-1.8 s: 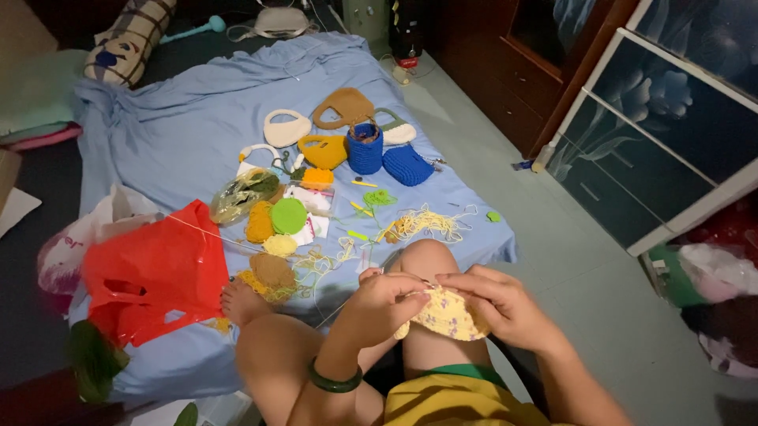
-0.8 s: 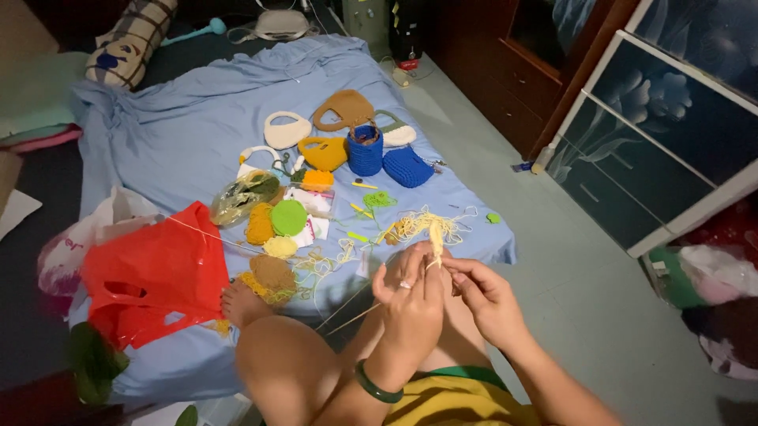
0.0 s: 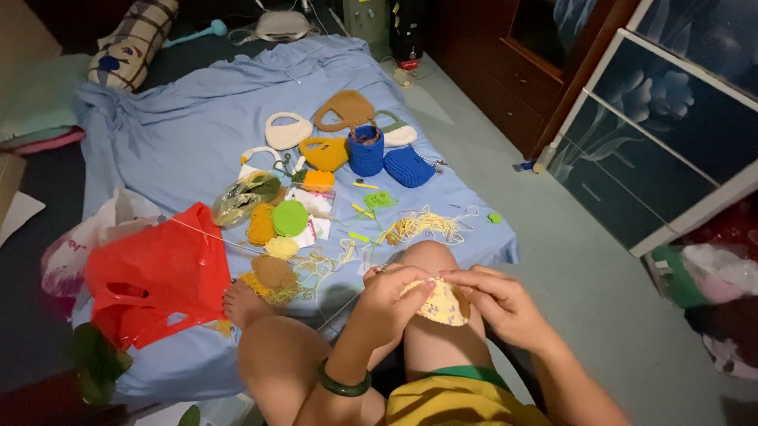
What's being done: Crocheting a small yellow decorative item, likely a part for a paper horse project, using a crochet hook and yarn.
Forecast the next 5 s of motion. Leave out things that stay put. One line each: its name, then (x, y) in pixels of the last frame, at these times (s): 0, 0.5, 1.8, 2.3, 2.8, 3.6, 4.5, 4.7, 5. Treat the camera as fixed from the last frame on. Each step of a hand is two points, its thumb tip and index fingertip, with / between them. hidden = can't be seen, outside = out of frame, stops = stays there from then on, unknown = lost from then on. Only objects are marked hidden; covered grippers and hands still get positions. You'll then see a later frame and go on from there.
small yellow crochet piece: (439, 303) (448, 277) (430, 326) (443, 316) (436, 312) (453, 245) (429, 286) (432, 289) (438, 298)
thin metal crochet hook: (445, 278) (454, 281) (448, 294) (452, 291) (446, 288) (450, 263) (446, 269) (445, 271) (448, 276)
left hand: (426, 284)/(436, 296) (434, 281)/(440, 290) (422, 304)/(428, 306) (435, 300)/(431, 308) (422, 291)/(396, 305) (438, 277)/(447, 270) (426, 281)/(435, 282) (425, 279)/(432, 283) (426, 284)/(435, 290)
right hand: (467, 287)/(442, 277) (475, 291)/(452, 279) (474, 295)/(452, 294) (464, 297)/(444, 283) (476, 290)/(446, 288) (467, 277)/(451, 265) (475, 286)/(449, 272) stops

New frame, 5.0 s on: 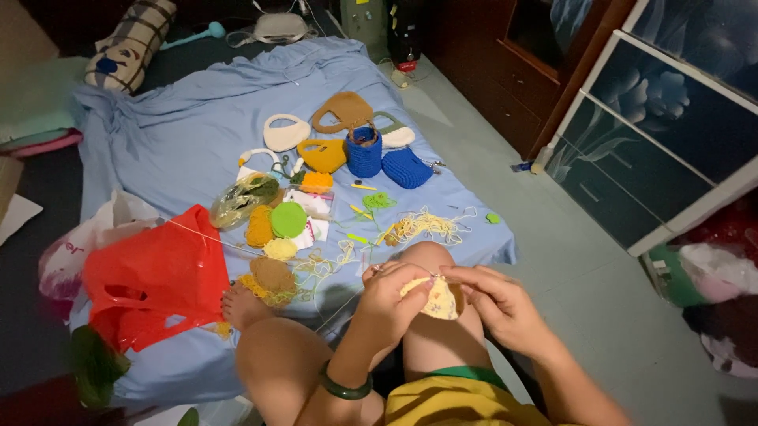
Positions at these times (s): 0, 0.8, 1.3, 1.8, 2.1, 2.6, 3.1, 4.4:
small yellow crochet piece: (436, 298) (434, 298) (435, 309) (432, 330) (439, 311) (451, 329) (431, 314) (437, 300)
thin metal crochet hook: (447, 276) (448, 277) (448, 281) (452, 298) (447, 288) (455, 297) (445, 292) (442, 277)
left hand: (425, 284)/(433, 290) (437, 284)/(440, 285) (427, 291)/(427, 293) (424, 304)/(429, 308) (441, 303)/(437, 310) (440, 310)/(411, 328) (424, 300)/(424, 307) (426, 289)/(435, 290)
right hand: (468, 288)/(444, 273) (460, 285)/(444, 276) (469, 288)/(450, 280) (468, 300)/(451, 297) (460, 294)/(438, 285) (476, 303)/(453, 294) (485, 298)/(445, 294) (467, 288)/(439, 273)

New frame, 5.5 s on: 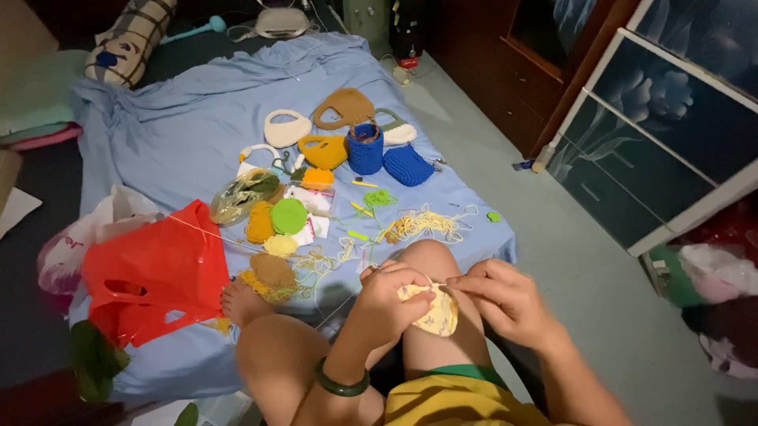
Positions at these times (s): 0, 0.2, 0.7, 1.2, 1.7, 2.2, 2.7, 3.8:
small yellow crochet piece: (435, 311) (433, 325) (438, 315) (436, 311) (432, 265) (429, 276) (440, 297) (432, 302)
thin metal crochet hook: (448, 284) (450, 294) (453, 292) (446, 288) (442, 268) (441, 265) (448, 277) (450, 280)
left hand: (427, 295)/(427, 301) (427, 308)/(432, 307) (434, 301)/(438, 305) (421, 291)/(407, 308) (434, 270)/(431, 279) (427, 275)/(427, 268) (429, 288)/(436, 293) (434, 287)/(431, 287)
right hand: (479, 288)/(451, 284) (481, 295)/(456, 293) (466, 296)/(442, 284) (479, 291)/(446, 289) (468, 284)/(442, 270) (473, 274)/(445, 268) (471, 287)/(443, 272) (460, 287)/(449, 280)

